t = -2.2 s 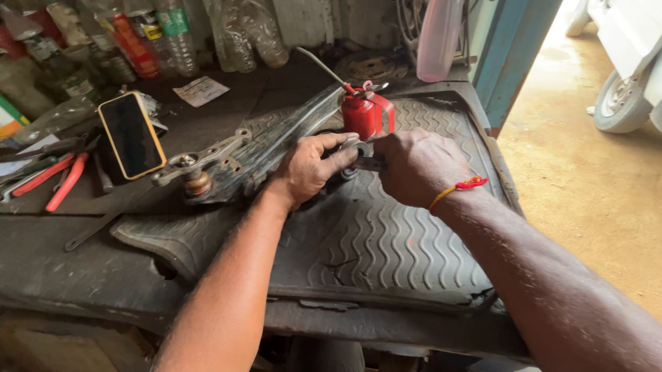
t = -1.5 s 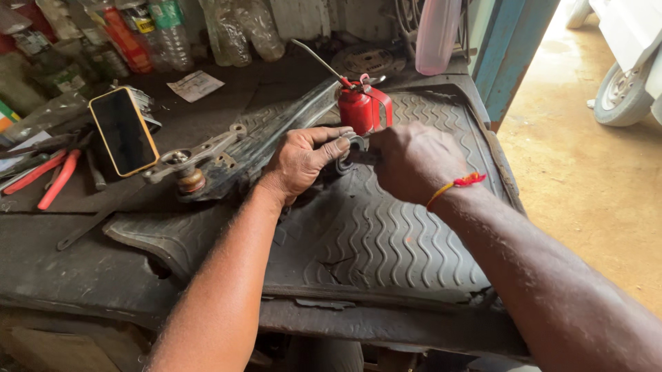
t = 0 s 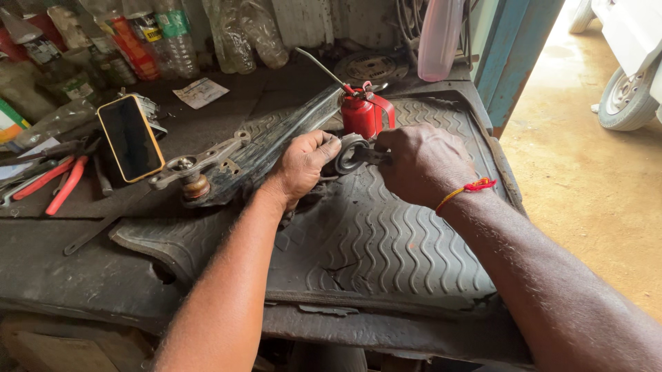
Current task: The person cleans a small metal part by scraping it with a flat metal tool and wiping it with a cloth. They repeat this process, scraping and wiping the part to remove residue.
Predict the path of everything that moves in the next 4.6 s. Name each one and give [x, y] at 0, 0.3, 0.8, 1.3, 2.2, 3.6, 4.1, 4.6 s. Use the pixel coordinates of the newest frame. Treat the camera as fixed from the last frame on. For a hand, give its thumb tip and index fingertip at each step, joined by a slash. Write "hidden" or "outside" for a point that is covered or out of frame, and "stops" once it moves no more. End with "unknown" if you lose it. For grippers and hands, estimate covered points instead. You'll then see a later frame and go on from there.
flat metal scraper blade: [371, 156] [369, 156] [365, 158] stops
right hand: [383, 164]/[378, 152] [385, 162]/[385, 154] [380, 163]/[376, 155] [368, 169]/[367, 157] [366, 171]/[366, 158] [367, 172]/[369, 158] [379, 165]/[377, 155] [375, 165]/[376, 156]

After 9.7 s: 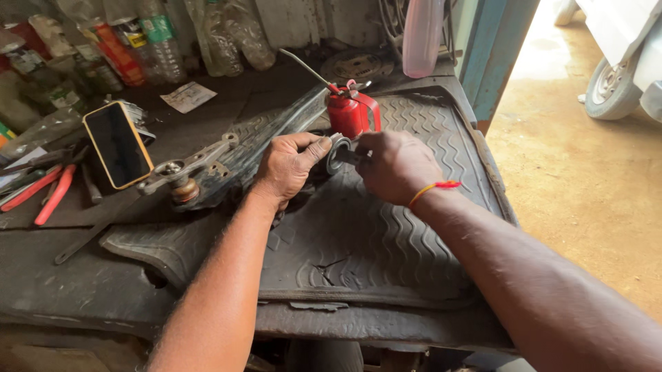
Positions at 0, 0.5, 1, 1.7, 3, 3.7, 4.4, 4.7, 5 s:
flat metal scraper blade: [351, 157] [347, 160] [352, 161] [367, 149] [364, 136] [376, 133] [398, 117] [393, 123] [413, 110]
thin round metal ring: [339, 154] [341, 154] [339, 158] [335, 157] [334, 163] [338, 164] [332, 162] [328, 163] [334, 138]
left hand: [329, 143]/[332, 145] [330, 141]/[334, 146] [328, 139]/[334, 142] [325, 137]/[332, 151] [322, 154]/[344, 141] [322, 155]/[341, 142] [311, 154]/[333, 141] [322, 145]/[334, 142] [327, 147]/[334, 126]
right hand: [363, 165]/[362, 155] [360, 167]/[361, 160] [366, 170]/[366, 157] [376, 152]/[387, 151] [341, 151]/[342, 143] [353, 152]/[350, 142] [365, 135]/[366, 131] [371, 138]/[371, 133] [386, 123]/[386, 120]

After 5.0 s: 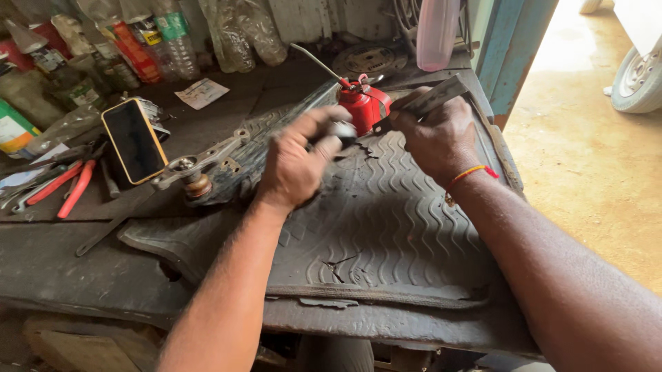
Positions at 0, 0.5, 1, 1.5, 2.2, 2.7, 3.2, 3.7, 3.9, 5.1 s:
flat metal scraper blade: [424, 103] [424, 104] [426, 103] [403, 117] [386, 123] [385, 125] [377, 135] [382, 128] [377, 130] [378, 136]
thin round metal ring: [342, 133] [324, 130] stops
thick notched metal cylinder: hidden [347, 180] [340, 171] [339, 162] [341, 163] [344, 163] [338, 164] stops
left hand: [336, 143]/[343, 121] [353, 167]/[358, 148] [345, 200]/[340, 155] [349, 190]/[341, 132] [349, 189]/[353, 122] [350, 187]/[354, 123] [343, 188]/[344, 136] [344, 190]/[348, 136] [344, 186]/[348, 133] [344, 190]/[342, 138]
right hand: [396, 118]/[396, 114] [395, 118]/[396, 114] [396, 118]/[397, 115] [373, 139]/[372, 132] [359, 148]/[362, 145] [360, 151]/[362, 145] [355, 153]/[352, 142] [359, 157]/[357, 148] [355, 154]/[350, 142] [353, 159]/[348, 149]

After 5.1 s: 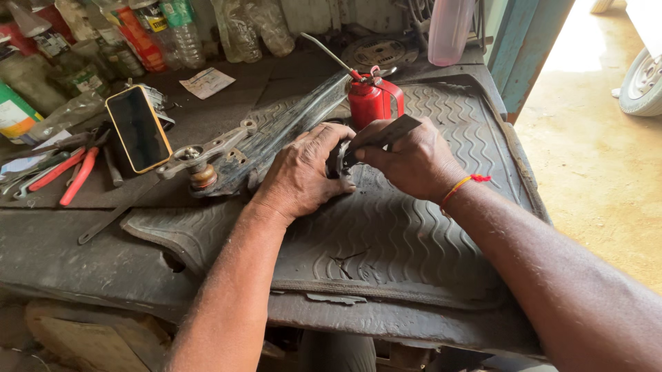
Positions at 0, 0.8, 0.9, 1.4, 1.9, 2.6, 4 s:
flat metal scraper blade: [387, 133] [381, 137] [390, 132] [391, 131] [430, 104] [396, 134] [382, 135]
right hand: [361, 156]/[356, 145] [356, 157]/[354, 148] [358, 148]/[356, 140] [365, 157]/[356, 149] [398, 122]/[394, 122] [367, 156]/[362, 146] [361, 152]/[360, 144]

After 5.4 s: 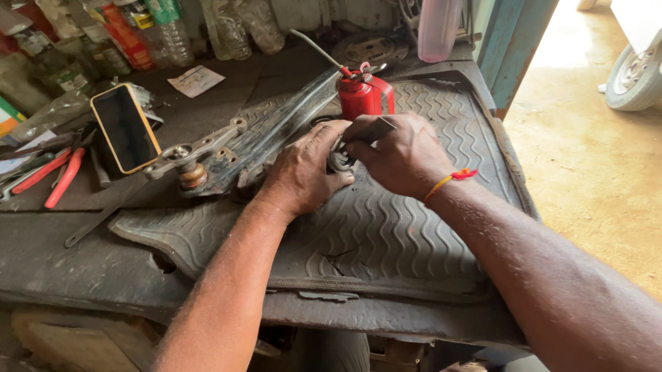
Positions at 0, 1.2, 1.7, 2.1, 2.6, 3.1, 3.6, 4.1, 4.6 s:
left hand: [351, 179]/[351, 121] [352, 181]/[349, 124] [351, 182]/[350, 123] [350, 178]/[348, 120] [346, 170]/[347, 123] [350, 170]/[345, 122] [341, 156]/[341, 130] [332, 155]/[331, 122] [334, 167]/[344, 121]

